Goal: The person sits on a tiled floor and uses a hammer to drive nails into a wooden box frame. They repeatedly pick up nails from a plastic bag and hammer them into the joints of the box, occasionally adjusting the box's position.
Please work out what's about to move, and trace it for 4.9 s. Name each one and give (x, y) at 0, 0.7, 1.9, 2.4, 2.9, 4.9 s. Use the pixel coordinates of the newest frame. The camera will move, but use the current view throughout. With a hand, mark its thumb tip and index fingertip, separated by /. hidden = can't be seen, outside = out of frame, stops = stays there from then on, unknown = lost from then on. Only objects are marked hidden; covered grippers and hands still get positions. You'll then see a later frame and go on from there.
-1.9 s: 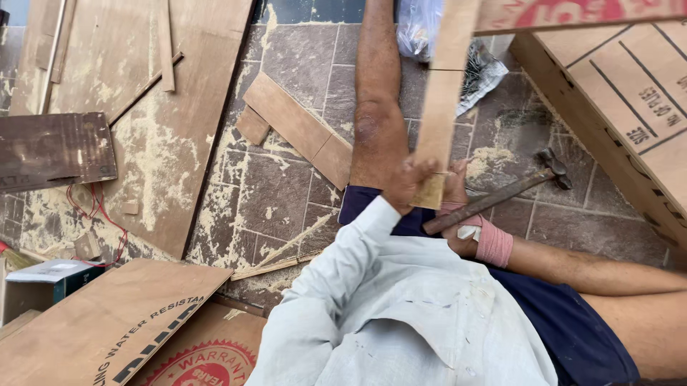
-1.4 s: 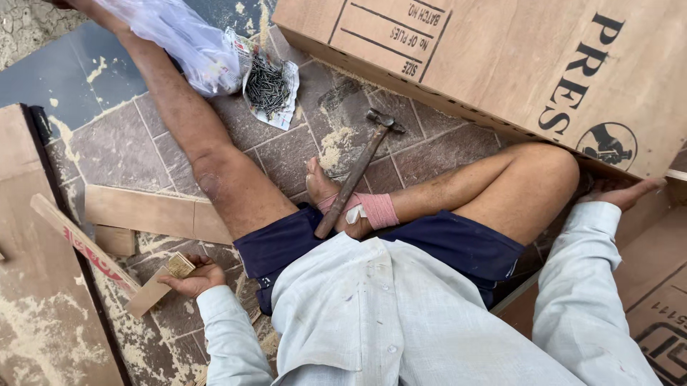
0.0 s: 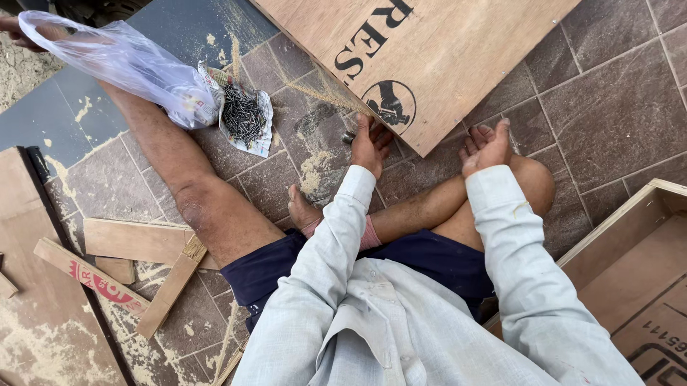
plywood box frame: (429, 48) (428, 54) (323, 138) (341, 134) (359, 129) (403, 52)
left hand: (362, 110)/(375, 113) (424, 141)/(419, 149) (346, 123)/(338, 116) (359, 140)/(351, 129) (348, 138)/(344, 130) unknown
right hand: (501, 114)/(473, 121) (488, 101)/(469, 90) unknown

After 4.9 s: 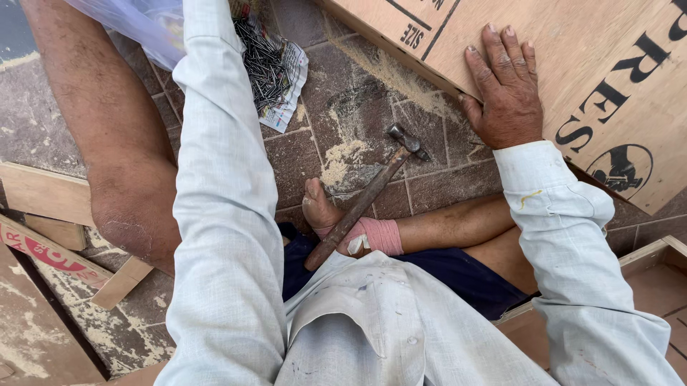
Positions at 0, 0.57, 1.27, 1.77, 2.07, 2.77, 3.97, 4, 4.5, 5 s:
plywood box frame: (558, 70) (513, 137) (587, 194) stops
hammer: (365, 196) (365, 196) (365, 196) (365, 196) (365, 196) (375, 181) (417, 188) (421, 187) (431, 182) (424, 175)
small nail: hidden hidden hidden (440, 158) (436, 164) hidden hidden hidden (476, 91) (475, 92)
right hand: (460, 98)/(468, 56) (490, 110)/(494, 75) (478, 108)/(491, 72) (433, 151)/(436, 144) (428, 156)/(432, 151) (467, 80)/(474, 78) (460, 76)/(460, 76) stops

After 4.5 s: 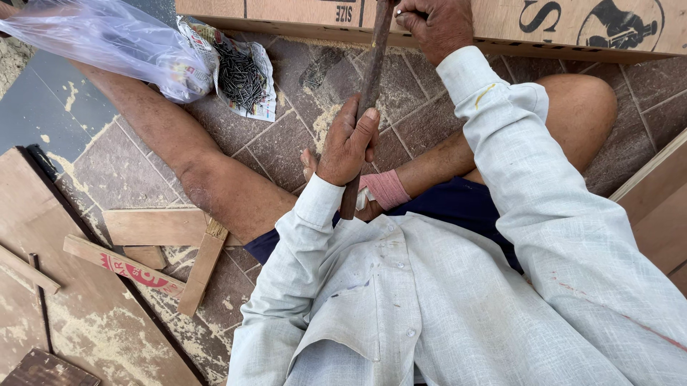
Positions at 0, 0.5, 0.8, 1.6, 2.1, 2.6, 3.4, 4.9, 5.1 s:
hammer: (369, 96) (365, 95) (372, 96) (337, 109) (349, 124) (358, 94) (336, 93) (310, 48) (339, 81)
left hand: (372, 111)/(369, 98) (368, 112)/(359, 96) (376, 110)/(374, 100) (341, 131)/(355, 112) (353, 140)/(364, 131) (354, 122)/(363, 111) (335, 96)/(353, 110) (318, 111)/(328, 113) (342, 115)/(345, 103)
right hand: (399, 19)/(401, 14) (401, 20)/(403, 14) (399, 20)/(403, 15) (402, 42)/outside (418, 38)/outside (414, 45)/outside (412, 46)/outside stops

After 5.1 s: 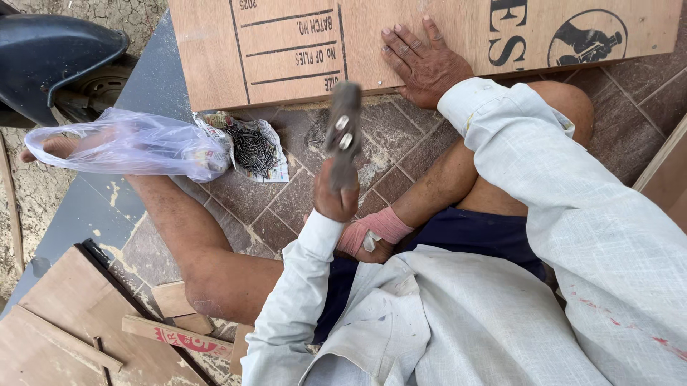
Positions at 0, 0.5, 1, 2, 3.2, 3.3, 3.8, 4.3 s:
hammer: (342, 150) (356, 131) (360, 234) (358, 228) (351, 235) stops
small nail: hidden hidden hidden (260, 145) (343, 97) (335, 75) (331, 70) (327, 74)
left hand: (351, 174)/(351, 159) (362, 148)/(353, 148) (375, 260)/(370, 258) (375, 250)/(376, 249) (367, 239)/(366, 246) stops
right hand: (398, 89)/(385, 49) (398, 92)/(388, 49) (369, 116)/(355, 102) (266, 139)/(265, 138) (346, 99)/(346, 97) (338, 76)/(337, 73) (336, 67)/(336, 61) (333, 73)/(331, 65)

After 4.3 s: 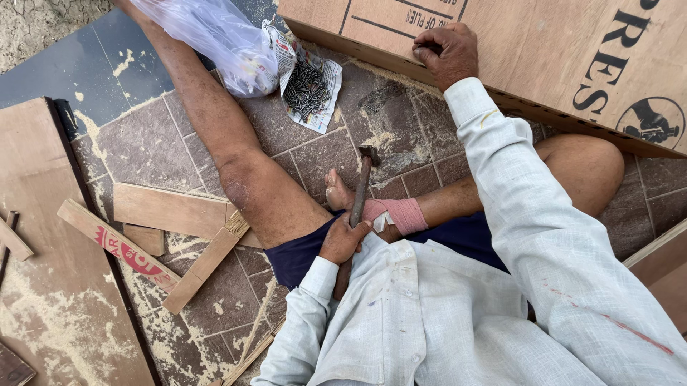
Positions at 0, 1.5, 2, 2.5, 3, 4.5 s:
hammer: (356, 209) (386, 60) (351, 43) (361, 81) (367, 93) (338, 208)
left hand: (371, 221)/(364, 225) (372, 116)/(376, 98) (366, 114)/(371, 96) (370, 115)/(366, 108) (370, 112)/(361, 115) (354, 217)/(352, 225)
right hand: (416, 51)/(419, 42) (447, 45)/outside (446, 41)/outside (447, 43)/outside (447, 42)/outside (376, 134)/(377, 130)

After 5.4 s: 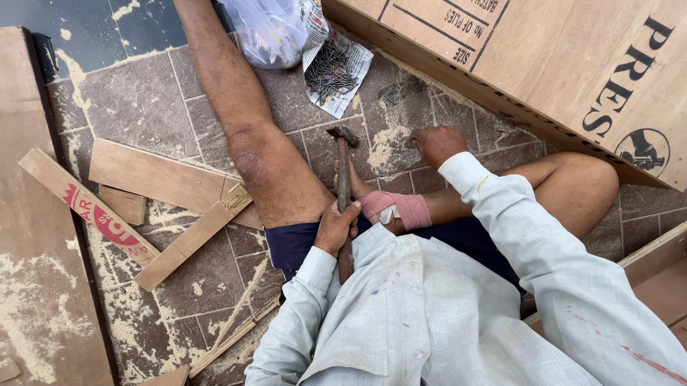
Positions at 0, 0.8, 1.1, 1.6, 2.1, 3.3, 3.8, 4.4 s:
hammer: (343, 195) (343, 193) (343, 193) (361, 113) (371, 69) (358, 70) (376, 64) (356, 52)
small nail: (409, 140) (394, 14) (394, 14) (391, 16) (389, 20) hidden hidden (383, 23)
left hand: (359, 202)/(356, 209) (360, 204)/(355, 213) (359, 204)/(354, 213) (366, 140)/(366, 140) (374, 96)/(371, 91) (363, 69)/(365, 82) (376, 85)/(370, 94) (363, 98)/(360, 101)
right hand: (416, 138)/(416, 135) (394, 23)/(395, 12) (393, 24)/(395, 13) (388, 26)/(391, 14) (384, 28)/(388, 17) (427, 13)/outside (430, 8)/outside (425, 17)/outside

